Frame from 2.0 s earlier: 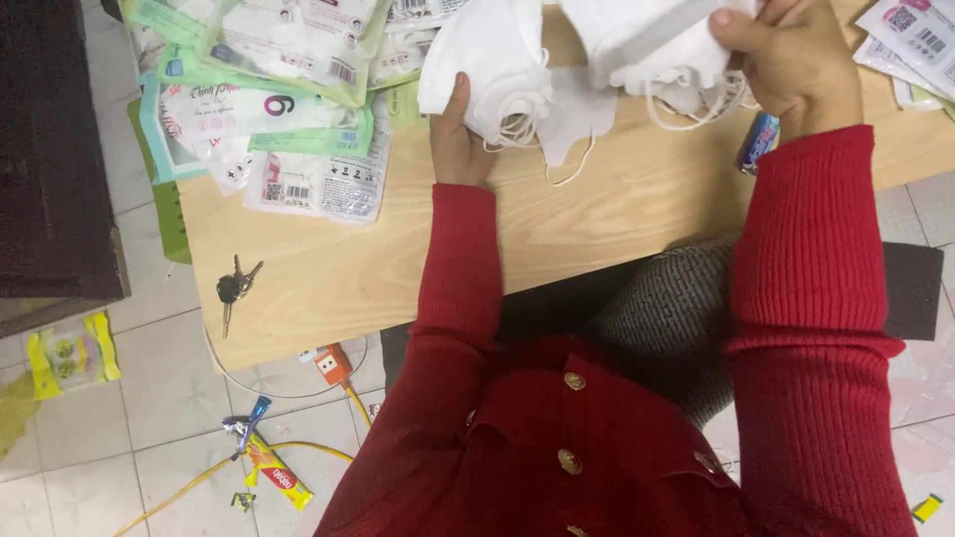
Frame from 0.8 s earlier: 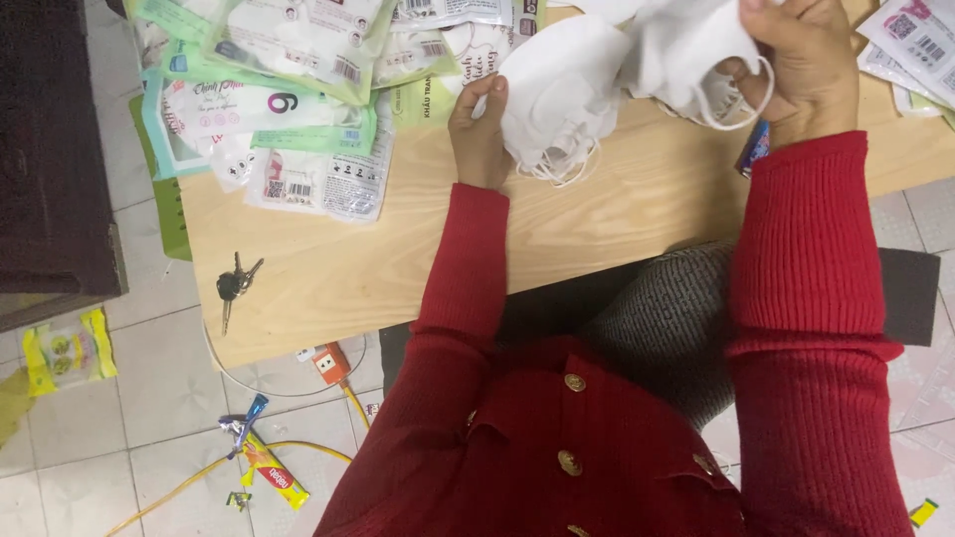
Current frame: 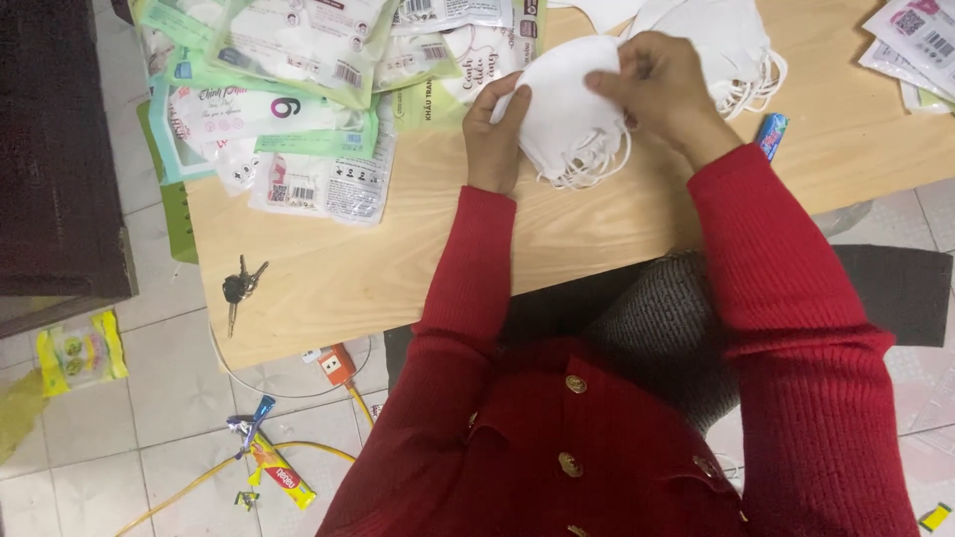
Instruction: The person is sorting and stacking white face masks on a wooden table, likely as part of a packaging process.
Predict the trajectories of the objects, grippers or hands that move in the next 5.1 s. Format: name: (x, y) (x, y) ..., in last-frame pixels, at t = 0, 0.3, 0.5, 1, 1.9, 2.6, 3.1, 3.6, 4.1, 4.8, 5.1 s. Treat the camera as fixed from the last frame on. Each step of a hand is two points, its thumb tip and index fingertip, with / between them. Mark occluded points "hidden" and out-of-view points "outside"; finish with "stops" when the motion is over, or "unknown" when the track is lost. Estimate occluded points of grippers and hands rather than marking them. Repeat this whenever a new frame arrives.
stack of white face masks: (570, 104) (570, 105) (563, 105) (564, 138) (530, 79) (560, 104) (560, 100) (577, 128) (580, 112) (586, 108) (572, 122)
left hand: (524, 94)/(522, 81) (515, 93)/(515, 82) (510, 90)/(511, 84) (514, 90)/(517, 77) (476, 88)/(472, 66) (510, 97)/(509, 80) (513, 93)/(514, 76) (551, 109)/(547, 93) (540, 103)/(542, 90) (535, 82)/(549, 85) (541, 100)/(537, 87)
right hand: (596, 77)/(619, 75) (632, 59)/(630, 58) (677, 31)/(670, 33) (646, 31)/(643, 27) (657, 39)/(666, 27) (679, 55)/(686, 35) (735, 53)/(728, 45) (601, 120)/(600, 104) (701, 108)/(705, 75) (657, 65)/(658, 71) (587, 105)/(587, 101)

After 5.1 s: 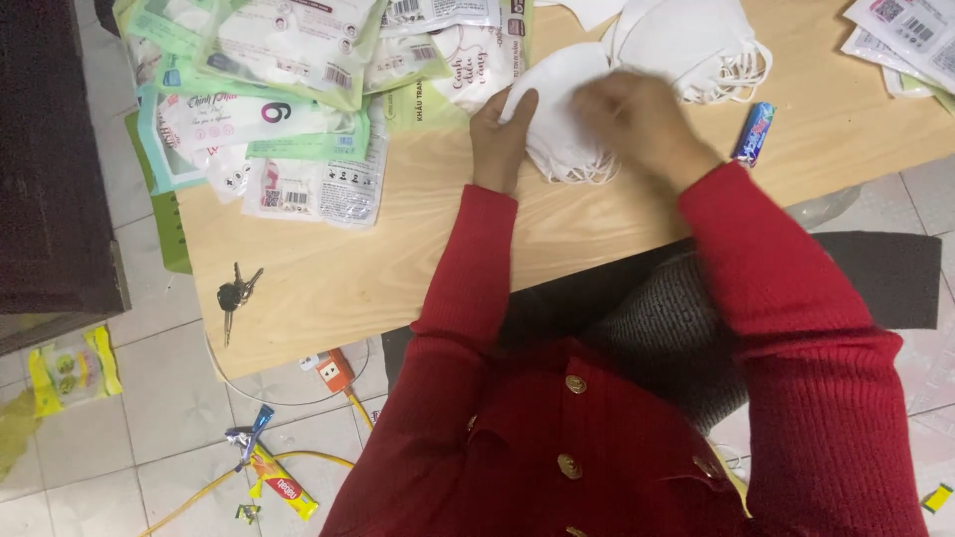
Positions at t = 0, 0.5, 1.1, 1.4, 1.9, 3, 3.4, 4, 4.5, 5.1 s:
stack of white face masks: (561, 119) (575, 112) (564, 88) (572, 123) (572, 104) (567, 108) (566, 108) (567, 106) (563, 118) (552, 91)
left hand: (530, 98)/(525, 85) (537, 97)/(532, 88) (513, 87)/(525, 67) (534, 91)/(532, 70) (523, 92)/(503, 49) (532, 99)/(501, 52) (528, 102)/(497, 50) (524, 97)/(496, 50) (549, 99)/(519, 54) (540, 101)/(509, 55)
right hand: (576, 102)/(576, 98) (685, 51)/(682, 51) (564, 119)/(566, 112) (582, 105)/(580, 99) (712, 49)/(715, 46) (689, 82)/(695, 65) (688, 73)/(689, 59) (663, 53)/(655, 50) (579, 100)/(576, 100) (566, 115)/(559, 111)

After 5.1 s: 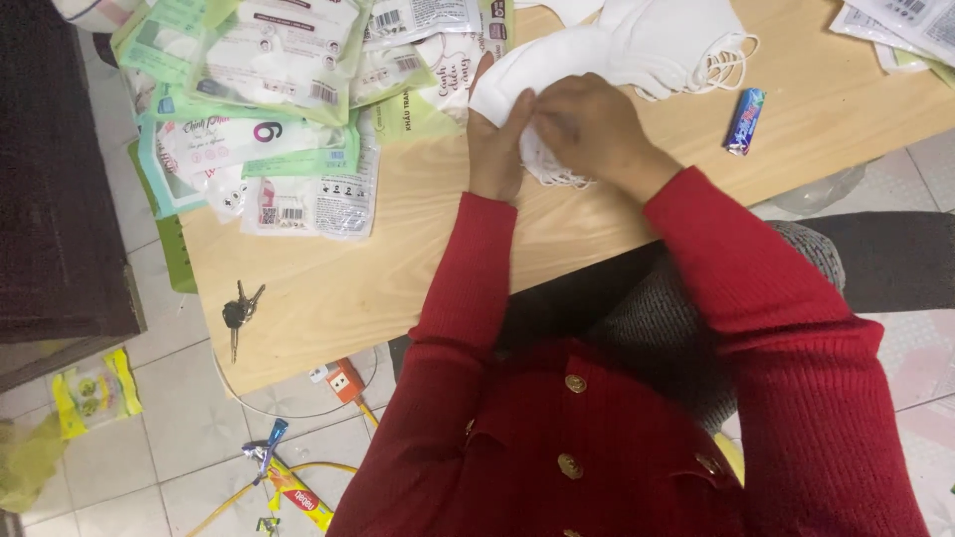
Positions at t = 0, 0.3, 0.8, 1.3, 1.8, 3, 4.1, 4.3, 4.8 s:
stack of white face masks: (537, 90) (548, 104) (546, 104) (539, 109) (545, 96) (552, 95) (561, 107) (557, 108) (541, 106)
left hand: (525, 101)/(491, 57) (509, 104)/(446, 63) (511, 103)/(456, 73) (515, 101)/(510, 80) (507, 96)/(511, 84) (523, 100)/(508, 81) (519, 96)/(518, 103) (517, 98)/(517, 98) (490, 95)/(508, 90)
right hand: (551, 113)/(544, 110) (685, 64)/(688, 46) (660, 29)/(666, 35) (556, 105)/(547, 97) (696, 71)/(690, 65) (663, 81)/(672, 63) (673, 81)/(675, 54) (692, 70)/(680, 46) (559, 126)/(555, 103)

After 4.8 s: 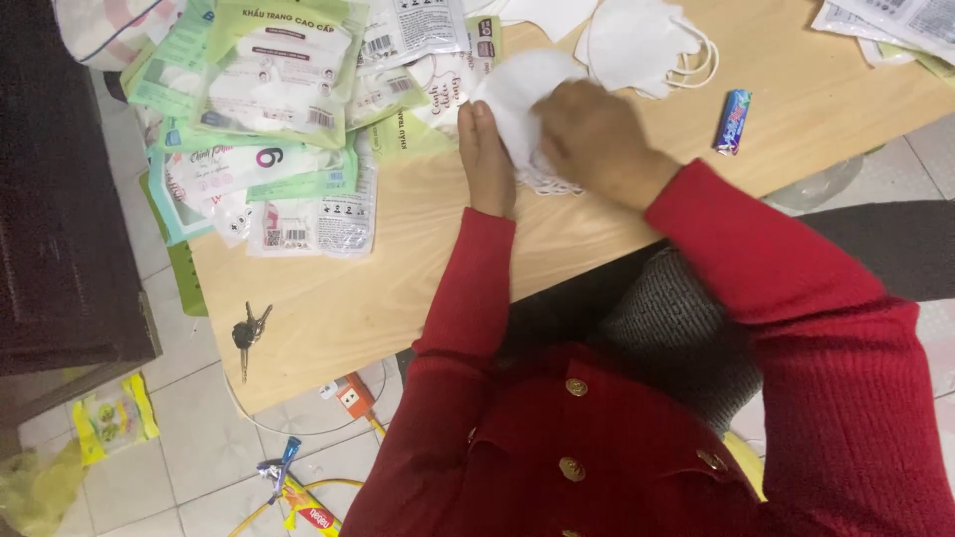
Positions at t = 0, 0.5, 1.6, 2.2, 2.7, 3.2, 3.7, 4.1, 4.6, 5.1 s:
stack of white face masks: (530, 116) (548, 118) (543, 117) (530, 98) (542, 123) (548, 121) (545, 121) (543, 119) (545, 112) (620, 44)
bundle of white face masks: (639, 42) (639, 42) (639, 42) (639, 42) (639, 42) (639, 42) (603, 40) (624, 18) hidden hidden
small stack of white face masks: hidden hidden hidden hidden hidden hidden hidden hidden (464, 96) (498, 103)
left hand: (478, 108)/(496, 103) (499, 117)/(490, 82) (498, 122)/(467, 86) (510, 122)/(494, 98) (499, 123)/(459, 85) (498, 111)/(500, 99) (493, 115)/(492, 104) (473, 118)/(466, 97) (430, 119)/(401, 91) (465, 119)/(431, 84)
right hand: (548, 134)/(543, 113) (632, 90)/(633, 72) (649, 92)/(641, 76) (527, 138)/(541, 153) (641, 79)/(641, 66) (615, 51)/(611, 33) (607, 86)/(613, 49) (629, 39)/(638, 48) (518, 158)/(519, 124) (619, 107)/(607, 66)

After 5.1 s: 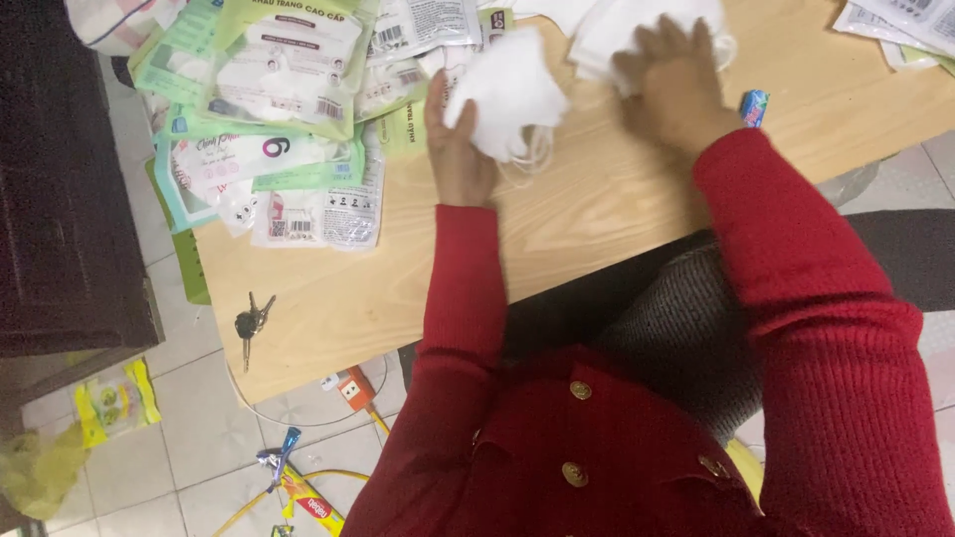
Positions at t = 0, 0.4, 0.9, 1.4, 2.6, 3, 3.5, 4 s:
small stack of white face masks: (507, 92) (546, 111) (544, 108) (569, 109) (552, 115) (566, 124) (543, 111) (539, 114)
white face mask: hidden (645, 21) (548, 84) (574, 91) (630, 55) (573, 110) hidden hidden
left hand: (473, 109)/(438, 71) (510, 114)/(518, 82) (501, 88)/(526, 88) (517, 103)/(528, 86) (501, 101)/(505, 75) (532, 119)/(521, 82) (497, 113)/(499, 93) (509, 115)/(497, 88)
right hand: (631, 100)/(620, 57) (672, 28)/(663, 11) (574, 111)/(562, 93) (600, 96)/(610, 45) (676, 12)/outside (605, 53)/(599, 46) (665, 42)/(664, 44) (578, 97)/(573, 90)

